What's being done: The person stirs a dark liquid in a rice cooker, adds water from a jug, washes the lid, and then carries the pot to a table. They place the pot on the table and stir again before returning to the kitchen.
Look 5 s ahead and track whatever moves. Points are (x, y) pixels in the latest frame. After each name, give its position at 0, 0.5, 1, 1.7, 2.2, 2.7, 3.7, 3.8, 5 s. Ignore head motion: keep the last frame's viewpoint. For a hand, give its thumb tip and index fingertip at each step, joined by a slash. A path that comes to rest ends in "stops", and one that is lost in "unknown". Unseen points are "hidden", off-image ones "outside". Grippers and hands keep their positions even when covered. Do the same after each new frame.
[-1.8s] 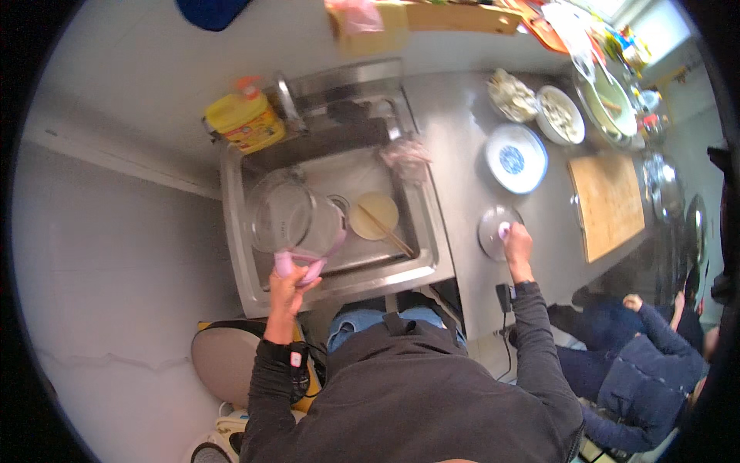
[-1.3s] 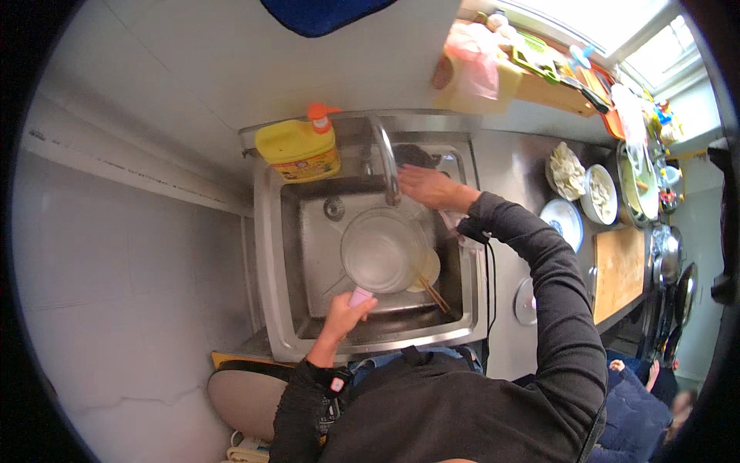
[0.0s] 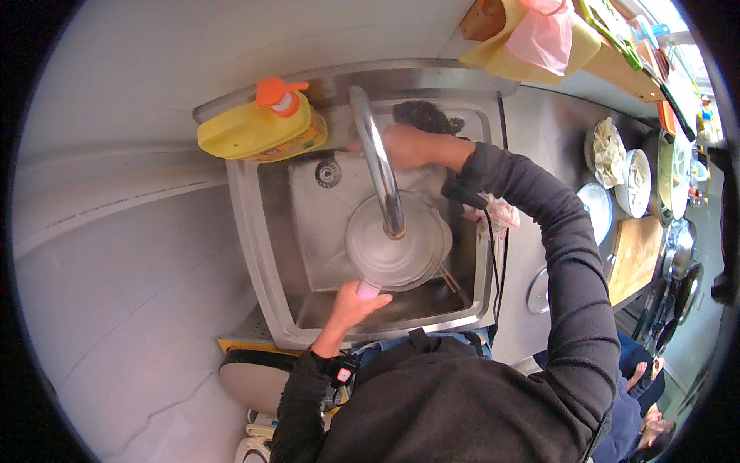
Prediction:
glass kettle with pink handle: (395, 241) (395, 238) (392, 238) (389, 232) (395, 232) (404, 207) (395, 227) (394, 227) (502, 343)
glass lid with pink knob: (539, 292) (539, 292) (539, 292) (539, 292) (539, 292) (539, 292) (539, 292) (539, 292) (586, 337)
left hand: (387, 297)/(374, 298) (381, 294)/(372, 293) (377, 291)/(369, 289) (371, 285)/(365, 277) (386, 285)/(379, 275) (417, 253)/(410, 247) (386, 281)/(380, 279) (385, 281)/(379, 279) (473, 384)/(467, 380)
right hand: (375, 157)/(351, 151) (378, 158)/(342, 152) (377, 162)/(342, 154) (371, 161)/(337, 157) (374, 158)/(345, 150) (387, 121)/(370, 116) (364, 145)/(357, 156) (368, 144)/(359, 154) (596, 330)/(593, 327)

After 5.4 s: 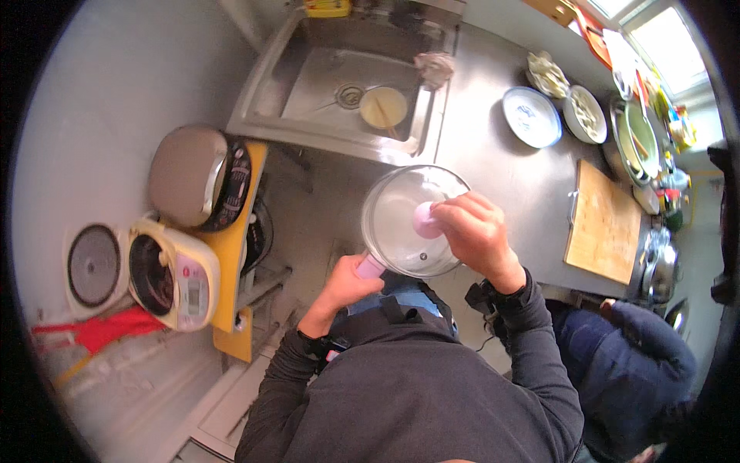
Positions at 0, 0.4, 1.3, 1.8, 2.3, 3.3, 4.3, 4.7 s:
glass kettle with pink handle: (407, 226) (347, 289) (268, 371) (254, 365) (248, 364) (253, 372) (233, 350) (231, 347)
glass lid with pink knob: (424, 220) (336, 306) (235, 395) (224, 388) (223, 394) (251, 374) (232, 351) (228, 348)
left hand: (380, 282)/(376, 275) (354, 338)/(347, 313) (285, 397)/(292, 392) (273, 386)/(282, 382) (267, 378)/(275, 375) (262, 367)/(263, 369) (243, 340)/(244, 342) (240, 339)/(240, 340)
right hand: (445, 218)/(442, 210) (358, 294)/(349, 295) (243, 391)/(233, 394) (229, 383)/(224, 387) (216, 381)/(210, 384) (220, 315)/(218, 313) (230, 319)/(226, 320) (230, 318)/(225, 321)

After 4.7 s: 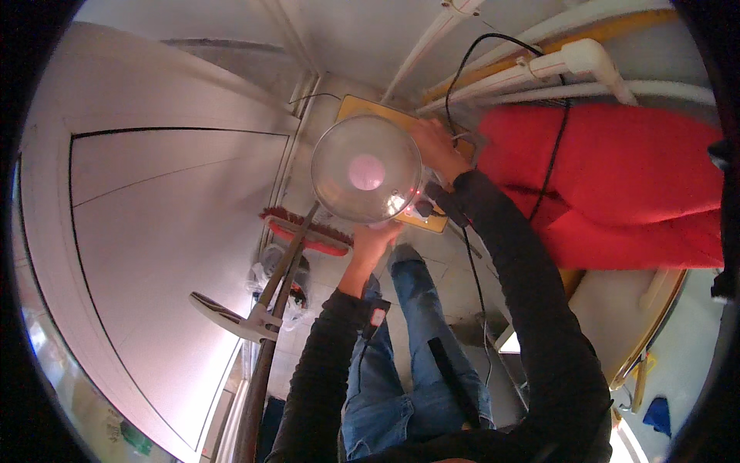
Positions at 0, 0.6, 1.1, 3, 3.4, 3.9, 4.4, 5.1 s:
glass kettle with pink handle: (367, 172) (381, 171) (382, 166) hidden hidden hidden hidden hidden
glass lid with pink knob: (367, 170) (385, 169) (400, 155) hidden hidden hidden hidden hidden
pinkish white dishcloth: (568, 409) (568, 409) (568, 409) (568, 409) (567, 415) (572, 438) (597, 417) hidden
left hand: (400, 224)/(395, 219) (410, 224)/(406, 225) (416, 212)/(380, 203) (564, 433)/(546, 443) (561, 431)/(548, 440) (571, 431)/(586, 414) (607, 405)/(591, 412) (592, 388)/(595, 383)
right hand: (411, 154)/(404, 138) (406, 145)/(408, 137) (423, 143)/(422, 133) (556, 407)/(561, 414) (561, 418)/(561, 416) (566, 442)/(574, 431) (586, 420)/(593, 419) (598, 391)/(598, 392)

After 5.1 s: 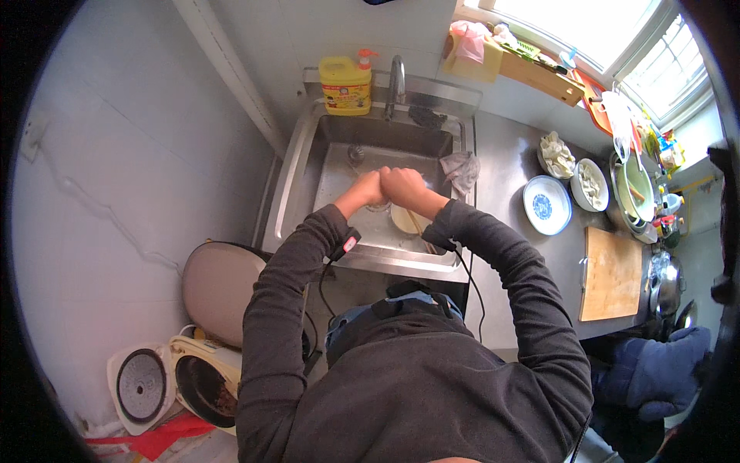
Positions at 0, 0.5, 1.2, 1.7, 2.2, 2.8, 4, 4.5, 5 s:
pinkish white dishcloth: hidden hidden hidden hidden (370, 189) (368, 216) (334, 366) (328, 332) (499, 242)
left hand: (386, 199)/(383, 190) (381, 181)/(383, 172) (388, 199)/(385, 190) (381, 183)/(375, 180) (369, 194)/(360, 187) (366, 211)/(362, 204) (289, 392)/(284, 382) (301, 332)/(318, 316) (368, 245)/(376, 238)
right hand: (387, 187)/(391, 180) (385, 195)/(384, 186) (387, 179)/(392, 175) (382, 188)/(385, 185) (378, 197)/(384, 189) (378, 208)/(371, 200) (334, 376)/(323, 371) (330, 350)/(322, 333) (507, 248)/(507, 231)

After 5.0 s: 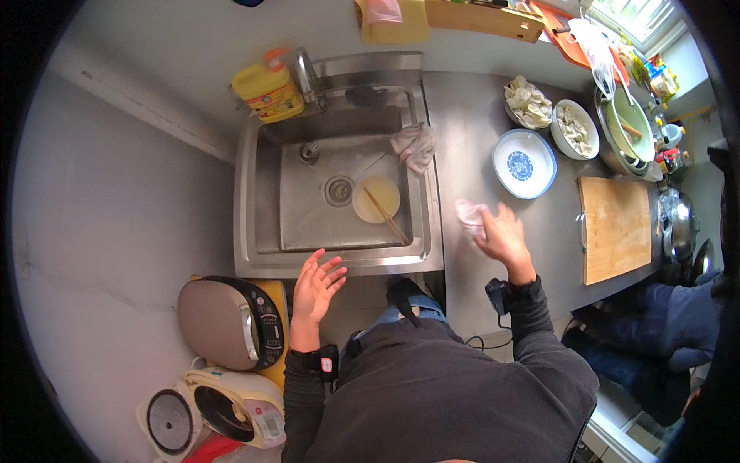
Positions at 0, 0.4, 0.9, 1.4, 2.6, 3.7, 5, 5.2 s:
pinkish white dishcloth: (472, 219) (490, 223) stops
grayish white dishcloth: (414, 147) (410, 142) (336, 181) (301, 178) (316, 171) hidden (344, 197) (347, 212)
left hand: (313, 262)/(324, 250) (324, 240)/(332, 234) (310, 160)/(344, 169) (315, 174)/(323, 172) (310, 174)/(310, 168) (312, 183)/(310, 181) (329, 194)/(333, 193) (335, 191)/(338, 192)
right hand: (476, 229)/(474, 209) (416, 150)/(433, 142) (359, 164)/(345, 153) (323, 197)/(312, 176) (320, 185)/(317, 167) (314, 193)/(318, 191) (344, 201)/(355, 182) (364, 218)/(366, 193)

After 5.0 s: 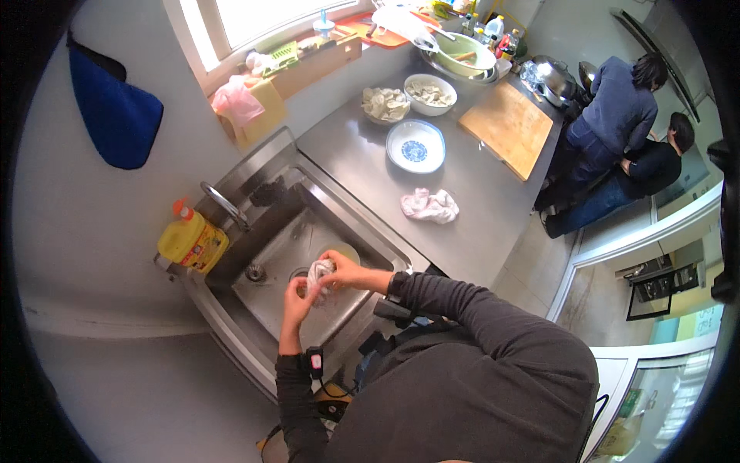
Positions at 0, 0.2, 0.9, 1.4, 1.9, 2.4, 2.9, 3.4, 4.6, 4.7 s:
pinkish white dishcloth: (430, 206) (430, 206) (433, 215) (399, 295) (432, 418) outside outside outside outside (446, 443)
grayish white dishcloth: (320, 277) (332, 284) (339, 308) (428, 327) (469, 447) (479, 453) outside outside outside outside
left hand: (307, 285)/(308, 283) (310, 279)/(311, 278) (343, 319)/(323, 299) (416, 323)/(423, 317) (457, 452)/(448, 445) outside/(454, 461) outside outside outside outside
right hand: (322, 280)/(316, 261) (348, 278)/(333, 261) (438, 204)/(427, 208) (426, 303)/(405, 313) (429, 425)/(412, 413) outside outside outside outside (440, 446)/(432, 443)

